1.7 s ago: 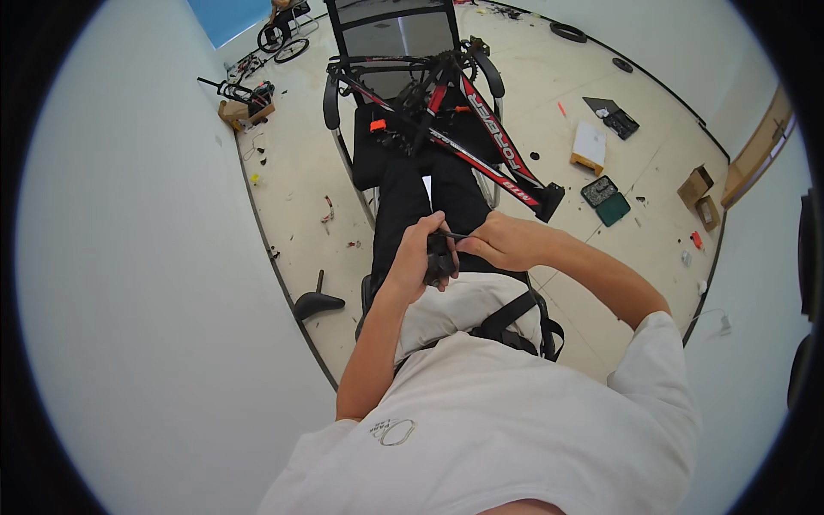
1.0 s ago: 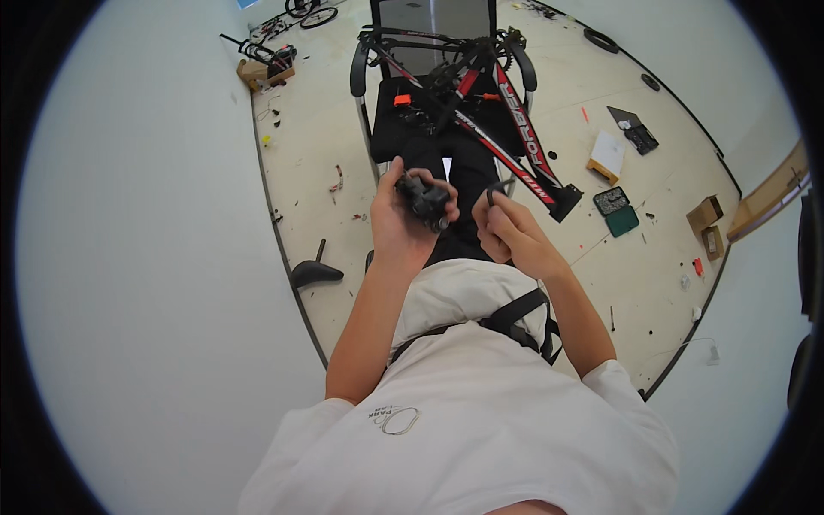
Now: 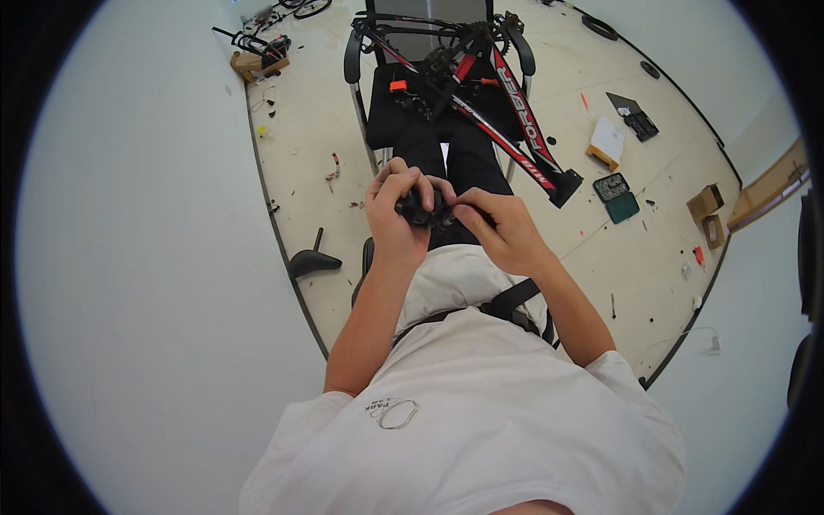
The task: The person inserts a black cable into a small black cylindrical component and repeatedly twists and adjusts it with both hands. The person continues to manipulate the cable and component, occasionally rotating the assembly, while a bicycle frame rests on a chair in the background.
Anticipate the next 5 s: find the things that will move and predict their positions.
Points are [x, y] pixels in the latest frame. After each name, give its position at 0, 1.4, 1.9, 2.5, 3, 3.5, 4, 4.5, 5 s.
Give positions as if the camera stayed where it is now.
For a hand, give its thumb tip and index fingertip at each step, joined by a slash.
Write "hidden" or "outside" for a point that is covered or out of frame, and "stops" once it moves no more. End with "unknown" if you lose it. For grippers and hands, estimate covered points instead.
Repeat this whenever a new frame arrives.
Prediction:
black bicycle brake caliper: [424, 210] [426, 220] [434, 217] [451, 219] [472, 202] [492, 195] [464, 203] [464, 208] [474, 231]
black L-shaped hex key: [479, 212] hidden [455, 225] [482, 242] [523, 244] [521, 191] [518, 254] [494, 199] [514, 197]
left hand: [409, 170]/[402, 194] [420, 187]/[406, 211] [426, 180]/[416, 198] [454, 179]/[454, 198] [437, 167]/[455, 172] [507, 210]/[482, 171] [483, 192]/[478, 204] [459, 165]/[473, 208] [484, 196]/[474, 244]
right hand: [460, 212]/[458, 209] [439, 245]/[453, 239] [450, 236]/[464, 229] [464, 247]/[477, 247] [502, 195]/[507, 222] [525, 172]/[532, 202] [499, 193]/[492, 203] [494, 223]/[496, 214] [526, 161]/[535, 164]

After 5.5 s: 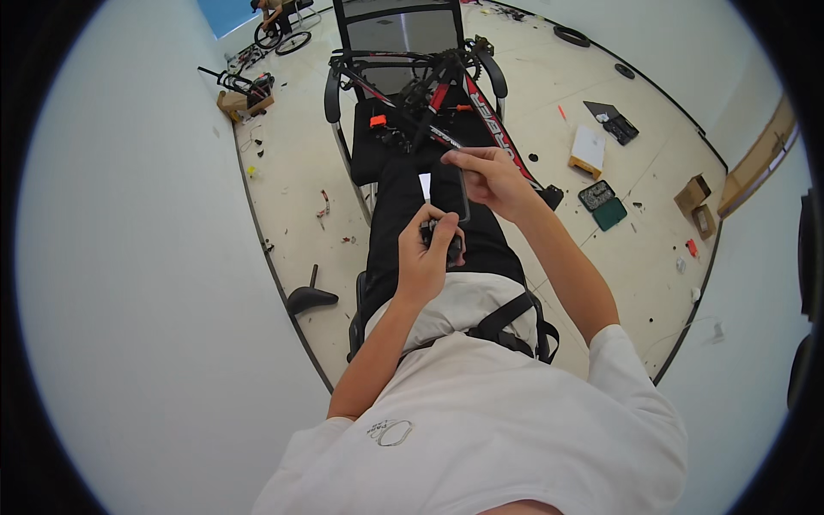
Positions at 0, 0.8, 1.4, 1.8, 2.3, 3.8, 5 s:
black bicycle brake caliper: [442, 241] [416, 239] [427, 235] [379, 228] [429, 235] [391, 234] [374, 216]
black L-shaped hex key: [463, 196] [448, 205] [458, 177] [405, 226] [455, 200] [425, 221] [409, 221]
left hand: [452, 215]/[454, 229] [420, 203]/[423, 224] [440, 212]/[441, 228] [370, 191]/[378, 206] [441, 214]/[440, 233] [396, 202]/[396, 218] [380, 187]/[387, 203]
right hand: [455, 154]/[444, 161] [455, 226]/[440, 198] [450, 154]/[432, 176] [434, 299]/[413, 267] [449, 191]/[448, 165] [432, 235]/[433, 201] [425, 278]/[421, 270]

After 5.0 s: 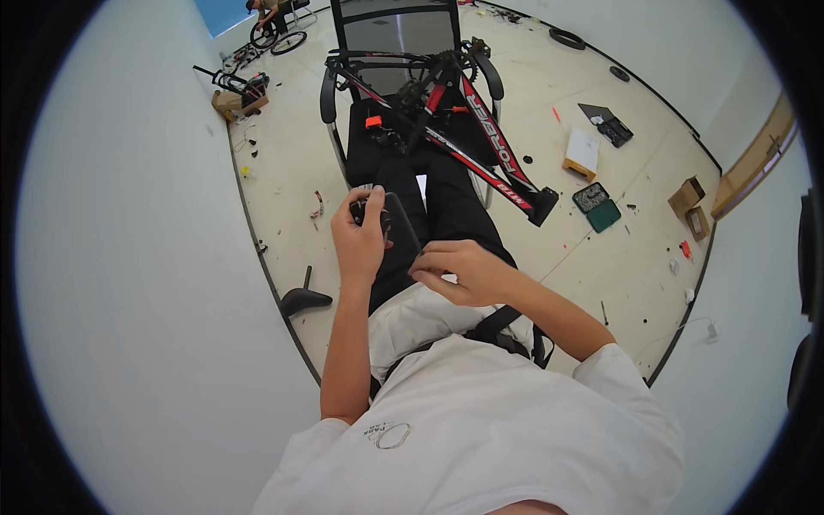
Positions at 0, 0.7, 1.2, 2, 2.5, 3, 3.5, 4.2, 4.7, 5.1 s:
black bicycle brake caliper: [372, 218] [417, 240] [404, 237] [406, 224] [411, 236] [359, 229] [376, 221] [398, 241] [389, 227] [370, 221]
black L-shaped hex key: [407, 223] [457, 189] [442, 199] [456, 220] [457, 205] [404, 229] [410, 243] [449, 155] [431, 199] [413, 289]
left hand: [378, 188]/[384, 204] [442, 233]/[432, 240] [403, 213]/[407, 212] [423, 214]/[415, 210] [432, 228]/[428, 229] [367, 204]/[370, 216] [384, 196]/[385, 209] [414, 220]/[410, 237] [403, 215]/[399, 221] [388, 207]/[379, 210]
right hand: [424, 280]/[419, 273] [459, 151]/[428, 161] [433, 167]/[418, 171] [475, 215]/[456, 189] [466, 170]/[461, 175] [411, 262]/[410, 257] [411, 290]/[404, 298] [435, 223]/[406, 179] [417, 218]/[433, 184] [392, 262]/[408, 294]

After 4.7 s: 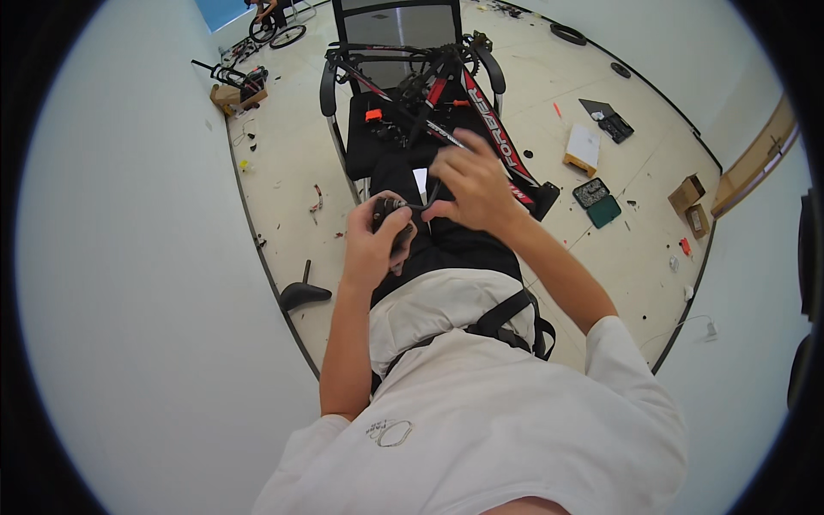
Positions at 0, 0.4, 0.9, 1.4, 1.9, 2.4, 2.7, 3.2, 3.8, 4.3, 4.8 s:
black bicycle brake caliper: [391, 221] [371, 215] [407, 236] [418, 246] [419, 245] [408, 247] [414, 253] [433, 266] [439, 261] [429, 254] [442, 261]
black L-shaped hex key: [434, 193] [415, 285] [452, 221] [456, 211] [460, 208] [451, 214] [457, 213] [486, 230] [494, 230] [468, 221] [465, 232]
left hand: [405, 210]/[402, 216] [390, 201]/[381, 204] [401, 212]/[412, 205] [413, 212]/[429, 215] [417, 199]/[436, 217] [414, 200]/[423, 221] [425, 208]/[429, 231] [452, 230]/[455, 253] [455, 229]/[462, 245] [438, 213]/[447, 238] [451, 219]/[458, 243]
right hand: [420, 213]/[436, 178] [394, 257]/[410, 290] [447, 230]/[461, 261] [455, 223]/[459, 229] [456, 217]/[478, 220] [452, 229]/[479, 222] [464, 230]/[491, 219] [489, 232]/[509, 215] [483, 236]/[495, 230] [464, 228]/[469, 225] [473, 233]/[472, 229]

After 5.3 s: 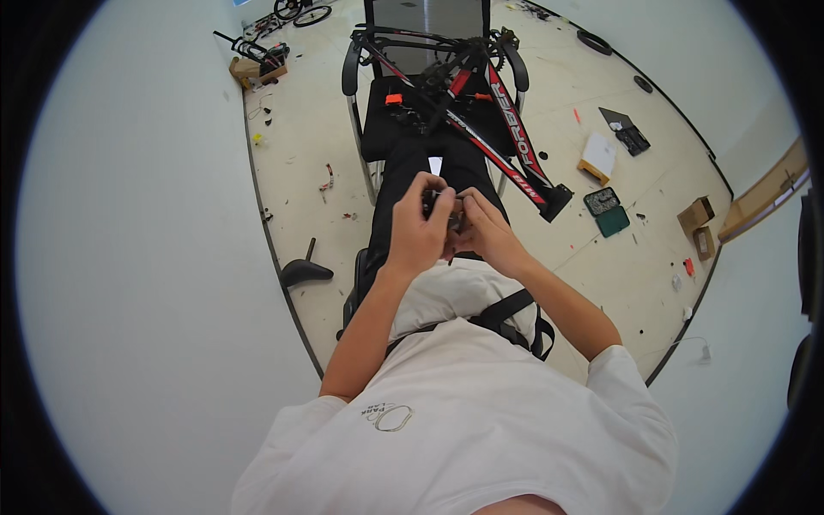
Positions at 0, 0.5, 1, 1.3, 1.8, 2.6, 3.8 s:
black bicycle brake caliper: [440, 210] [420, 195] [440, 213] [419, 205] [430, 203] [426, 209] [442, 220]
black L-shaped hex key: [457, 223] [463, 221] [489, 188] [454, 198] [479, 218] [463, 237] [446, 189]
left hand: [447, 189]/[444, 195] [437, 178]/[430, 185] [464, 216]/[449, 222] [447, 203]/[433, 210] [451, 197]/[438, 206] [446, 200]/[437, 212] [450, 195]/[454, 222]
right hand: [461, 206]/[454, 210] [481, 263]/[463, 237] [494, 157]/[496, 153] [450, 216]/[442, 214] [479, 267]/[475, 262] [442, 267]/[440, 266] [446, 197]/[452, 199]

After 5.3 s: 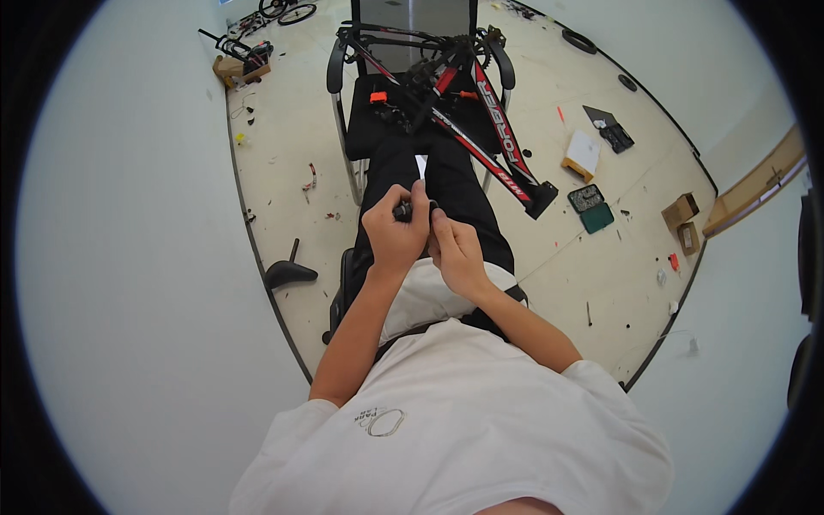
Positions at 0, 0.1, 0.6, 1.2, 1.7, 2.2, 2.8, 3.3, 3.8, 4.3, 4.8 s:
black bicycle brake caliper: [408, 214] [409, 213] [397, 199] [417, 237] [401, 224] [392, 212] [385, 209] [375, 208] [372, 207] [359, 206] [362, 202]
black L-shaped hex key: [434, 206] [436, 209] [432, 232] [436, 273] [435, 268] [457, 208] [445, 194] [434, 202] [432, 208] [414, 229] [409, 218]
left hand: [420, 183]/[411, 208] [420, 183]/[412, 208] [411, 172]/[409, 204] [410, 195]/[409, 217] [397, 191]/[399, 207] [387, 178]/[386, 195] [372, 175]/[371, 193] [359, 181]/[361, 196] [355, 177]/[358, 193] [344, 175]/[344, 191] [373, 184]/[371, 194]
right hand: [437, 214]/[428, 246] [436, 217]/[429, 246] [427, 235]/[432, 240] [436, 259]/[430, 224] [449, 265]/[423, 224] [470, 198]/[467, 192] [471, 200]/[473, 194] [453, 217]/[456, 211] [455, 222]/[458, 220] [431, 251]/[438, 247] [416, 223]/[418, 241]

